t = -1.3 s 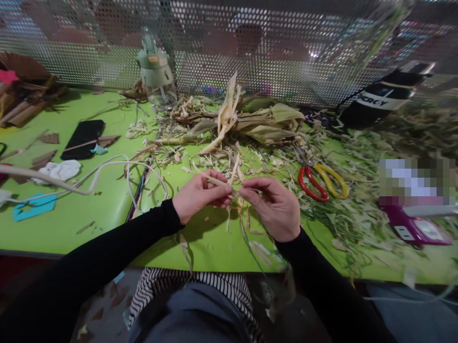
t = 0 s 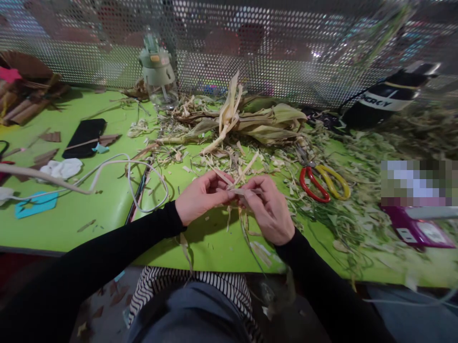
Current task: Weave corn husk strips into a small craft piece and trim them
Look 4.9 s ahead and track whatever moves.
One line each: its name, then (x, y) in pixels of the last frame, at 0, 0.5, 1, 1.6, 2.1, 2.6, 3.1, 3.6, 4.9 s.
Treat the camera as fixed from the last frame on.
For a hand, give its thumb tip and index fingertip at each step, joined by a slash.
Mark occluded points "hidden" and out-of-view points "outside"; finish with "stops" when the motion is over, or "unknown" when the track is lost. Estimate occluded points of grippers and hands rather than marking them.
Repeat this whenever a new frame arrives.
woven corn husk strips: (235, 190) (233, 190) (233, 190) (229, 191) (233, 187) (229, 191) (238, 190) (232, 189) (236, 200)
left hand: (239, 195)/(232, 183) (228, 184)/(230, 179) (233, 189)/(232, 185) (230, 194)/(228, 192) (235, 190)/(232, 191) (240, 211)/(235, 210) (245, 185)/(242, 206) (236, 194)/(231, 209) (233, 199)/(241, 201)
right hand: (245, 189)/(246, 190) (239, 199)/(240, 190) (240, 190)/(240, 191) (233, 197)/(232, 196) (239, 191)/(245, 174) (235, 198)/(236, 189) (244, 188)/(241, 189) (237, 192)/(235, 189) (243, 197)/(239, 198)

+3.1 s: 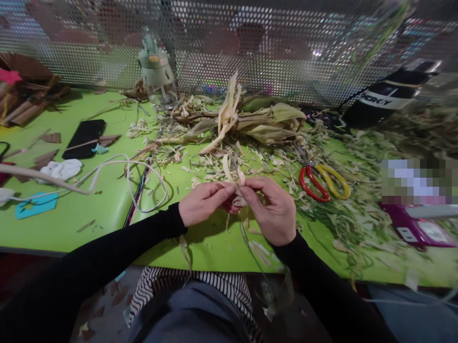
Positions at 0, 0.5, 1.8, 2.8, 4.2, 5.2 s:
woven corn husk strips: (237, 190) (230, 189) (235, 200) (232, 200) (234, 198) (233, 190)
left hand: (243, 185)/(241, 205) (235, 194)/(230, 209) (232, 199)/(239, 201) (235, 200)/(239, 201) (236, 202)/(238, 200) (233, 191)/(232, 187)
right hand: (242, 188)/(240, 189) (235, 191)/(233, 189) (242, 197)/(238, 198) (238, 199)/(233, 199) (238, 198)/(238, 197) (238, 194)/(236, 190)

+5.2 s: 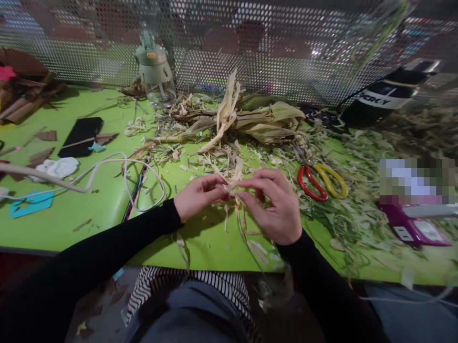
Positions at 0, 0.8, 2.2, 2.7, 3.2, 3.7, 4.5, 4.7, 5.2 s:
woven corn husk strips: (231, 189) (229, 181) (234, 202) (238, 207) (237, 210) (229, 191) (231, 191) (228, 187) (228, 187)
left hand: (232, 190)/(231, 186) (232, 182)/(231, 175) (238, 210)/(234, 213) (245, 213)/(237, 223) (248, 204)/(242, 218) (230, 178)/(238, 183) (235, 195)/(231, 188) (231, 189)/(229, 187) (229, 190)/(224, 188)
right hand: (237, 193)/(234, 189) (226, 205)/(227, 215) (232, 189)/(227, 183) (232, 190)/(233, 188) (247, 174)/(230, 180) (231, 194)/(240, 201) (232, 201)/(237, 208) (236, 189)/(241, 191) (240, 193)/(245, 201)

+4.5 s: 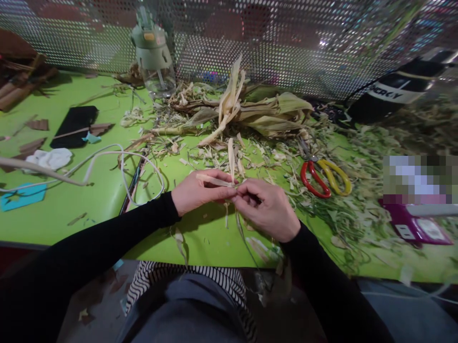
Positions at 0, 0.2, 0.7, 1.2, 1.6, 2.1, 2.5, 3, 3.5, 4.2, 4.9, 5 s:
woven corn husk strips: (233, 186) (230, 182) (230, 182) (240, 192) (239, 199) (240, 206) (243, 201) (243, 201) (236, 186) (233, 185) stops
left hand: (237, 191)/(233, 183) (234, 184)/(230, 182) (231, 185)/(226, 183) (244, 200)/(237, 201) (236, 209)/(241, 205) (248, 212)/(241, 212) (250, 210)/(243, 205) (244, 208)/(240, 212) (241, 194)/(238, 197) (233, 189)/(233, 187) (233, 185)/(240, 179) (236, 184)/(241, 181)
right hand: (233, 196)/(239, 204) (239, 184)/(244, 186) (242, 188)/(247, 197) (242, 182)/(241, 185) (243, 178)/(236, 172) (229, 195)/(229, 194) (244, 180)/(243, 184) (242, 181)/(243, 186) (252, 172)/(245, 179) (239, 194)/(244, 206) (239, 183)/(240, 190) (238, 185)/(237, 192)

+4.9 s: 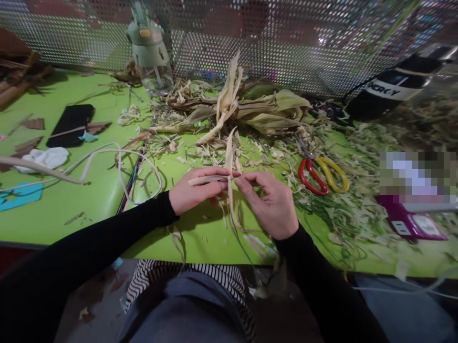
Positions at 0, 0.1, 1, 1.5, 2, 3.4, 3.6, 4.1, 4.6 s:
woven corn husk strips: (230, 179) (230, 180) (222, 179) (228, 183) (225, 183) (226, 185) (224, 190) (222, 195) (226, 194)
left hand: (230, 183)/(237, 177) (233, 181)/(238, 178) (224, 171)/(222, 172) (231, 189)/(231, 183) (225, 190)/(225, 184) (230, 187)/(232, 191) (230, 198)/(233, 200) (232, 204)/(230, 210) (234, 195)/(233, 200)
right hand: (236, 181)/(237, 187) (235, 182)/(235, 190) (233, 187)/(224, 182) (234, 180)/(235, 183) (224, 191)/(225, 190) (234, 185)/(227, 178) (230, 185)/(227, 180) (221, 191)/(218, 182) (228, 189)/(228, 182)

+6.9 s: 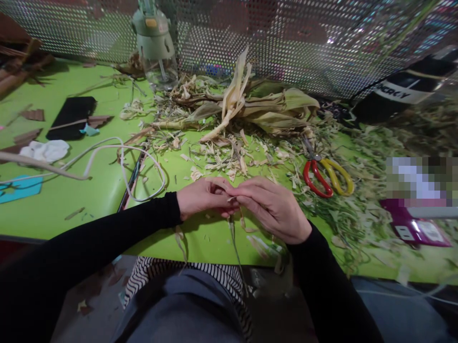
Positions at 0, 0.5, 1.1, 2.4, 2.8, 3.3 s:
woven corn husk strips: (231, 199) (233, 197) (237, 199) (236, 191) (236, 192) (237, 188)
left hand: (245, 204)/(236, 199) (239, 203)/(237, 190) (236, 205)/(238, 188) (240, 191)/(237, 175) (240, 192)/(229, 173) (240, 191)/(229, 175)
right hand: (240, 196)/(227, 192) (240, 196)/(238, 197) (244, 197)/(239, 201) (244, 191)/(242, 195) (243, 191)/(235, 190) (243, 188)/(238, 184)

